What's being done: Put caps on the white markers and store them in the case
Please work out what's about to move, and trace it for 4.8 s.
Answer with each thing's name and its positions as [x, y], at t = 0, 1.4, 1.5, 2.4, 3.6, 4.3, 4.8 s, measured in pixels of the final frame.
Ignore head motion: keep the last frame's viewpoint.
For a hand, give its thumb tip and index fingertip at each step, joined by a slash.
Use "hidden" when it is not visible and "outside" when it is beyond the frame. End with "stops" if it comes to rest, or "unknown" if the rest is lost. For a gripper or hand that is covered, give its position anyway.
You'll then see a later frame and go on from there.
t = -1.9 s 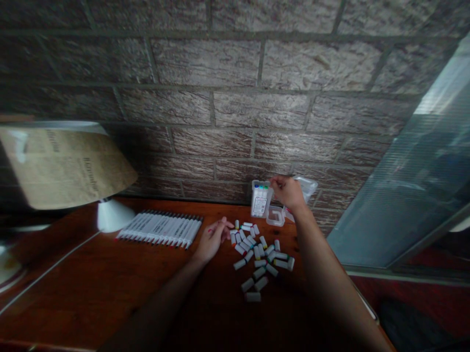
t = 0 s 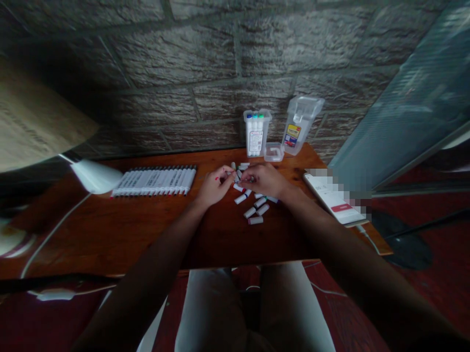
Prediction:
white dual-tip marker: [191, 180] [191, 180] [191, 180] [191, 179] [217, 174] [218, 161] [219, 168]
left hand: [235, 173]/[235, 175] [233, 169]/[231, 182] [233, 168]/[231, 182] [218, 168]/[216, 171] [217, 161]/[215, 157] [211, 154]/[211, 152] [216, 155]/[218, 158]

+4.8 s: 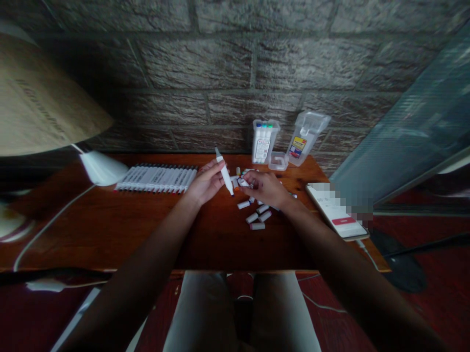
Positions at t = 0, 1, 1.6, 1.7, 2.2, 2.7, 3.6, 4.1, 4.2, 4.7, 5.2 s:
white dual-tip marker: [225, 172] [228, 178] [226, 171] [230, 172] [237, 176] [254, 165] [268, 166] [263, 166] [263, 166] [261, 169] [269, 162]
white marker cap: [243, 182] [244, 188] [241, 194] stops
left hand: [225, 159]/[225, 162] [232, 167]/[230, 166] [227, 161]/[223, 161] [230, 164]/[228, 163] [234, 167]/[234, 168] [233, 162]/[221, 178] [218, 152]/[234, 162] [240, 178]/[236, 182] [236, 176]/[233, 177] [235, 177]/[236, 181] [245, 196]/[245, 195]
right hand: [241, 188]/[243, 185] [243, 192]/[241, 189] [243, 186]/[238, 187] [241, 178]/[237, 179] [238, 182]/[239, 175] [251, 164]/[255, 168] [257, 158]/[266, 167] [252, 160]/[258, 171] [253, 160]/[260, 170] [250, 164]/[254, 175] [259, 157]/[258, 169]

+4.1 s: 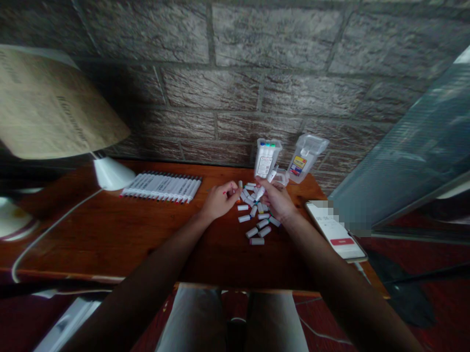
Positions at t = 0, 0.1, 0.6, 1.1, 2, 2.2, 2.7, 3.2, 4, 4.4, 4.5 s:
white dual-tip marker: [265, 185] [265, 185] [263, 187] [270, 181] [265, 186] [264, 187] [264, 185] [276, 173] stops
white marker cap: [243, 207] [243, 207] [243, 207] [243, 207] [243, 192] [244, 193] [247, 197] [241, 191] [240, 190] [238, 192] [237, 195]
left hand: [243, 193]/[238, 197] [238, 190]/[236, 191] [238, 191]/[238, 195] [246, 211]/[246, 210] [247, 196]/[245, 195] [248, 197]/[246, 193] [253, 211]/[251, 198] [250, 200]/[248, 184] [249, 196]/[241, 196] [244, 188]/[234, 205] [249, 194]/[238, 206]
right hand: [255, 177]/[260, 188] [255, 177]/[262, 187] [253, 180]/[256, 191] [262, 175]/[260, 186] [247, 186]/[250, 179] [248, 186]/[251, 180] [246, 188]/[248, 184] [267, 170]/[261, 178] [262, 172]/[259, 182] [265, 171]/[260, 182] [266, 170]/[261, 181]

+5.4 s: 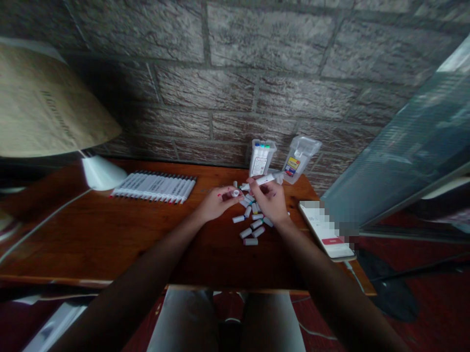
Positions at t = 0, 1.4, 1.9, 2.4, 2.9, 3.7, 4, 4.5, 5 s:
white dual-tip marker: [264, 180] [265, 179] [260, 183] [273, 178] [260, 184] [263, 182] [269, 177] [241, 185] [252, 184]
white marker cap: [234, 194] [235, 193] [236, 191] [238, 196] [237, 193] [235, 193] [235, 194] [227, 187] [227, 186]
left hand: [244, 198]/[242, 198] [244, 198]/[242, 196] [243, 196]/[241, 196] [246, 201]/[244, 199] [243, 199]/[244, 197] [243, 198]/[243, 196] [242, 198]/[242, 195] [232, 189]/[234, 187] [234, 189]/[235, 187]
right hand: [250, 180]/[248, 186] [251, 178]/[248, 184] [243, 187]/[243, 190] [256, 176]/[256, 179] [243, 188]/[243, 190] [248, 182]/[249, 185] [256, 177]/[255, 186] [236, 195]/[237, 178] [245, 187]/[245, 176]

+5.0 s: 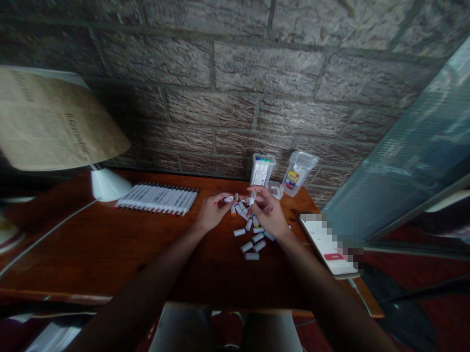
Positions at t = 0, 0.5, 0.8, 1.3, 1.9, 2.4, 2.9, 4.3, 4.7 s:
white dual-tip marker: [253, 198] [259, 199] [251, 202] [264, 194] [267, 193] [267, 192] [271, 191] [268, 192] [256, 198]
right hand: [246, 202]/[246, 190] [245, 200]/[241, 198] [240, 205]/[237, 203] [250, 196]/[248, 196] [252, 194]/[250, 193] [254, 193]/[254, 199] [257, 191]/[258, 202] [255, 193]/[253, 196] [244, 200]/[242, 200]

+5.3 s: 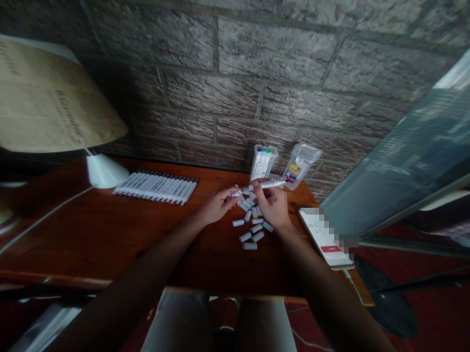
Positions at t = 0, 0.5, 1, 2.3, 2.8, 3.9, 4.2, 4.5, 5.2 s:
white dual-tip marker: [267, 184] [271, 183] [272, 181] [256, 190] [265, 186] [270, 185] [268, 187] [258, 190] [267, 188]
white marker cap: [236, 194] [236, 197] [238, 204] [232, 199] stops
left hand: [239, 198]/[242, 194] [240, 200]/[242, 198] [243, 210]/[242, 205] [242, 204]/[230, 202] [243, 204]/[234, 201] [242, 202]/[235, 201] stops
right hand: [254, 184]/[251, 186] [257, 181]/[255, 189] [258, 179]/[257, 194] [241, 194]/[239, 195] [254, 183]/[249, 187] [258, 182]/[255, 190] [252, 185]/[250, 188] [243, 192]/[242, 195] [253, 185]/[250, 189]

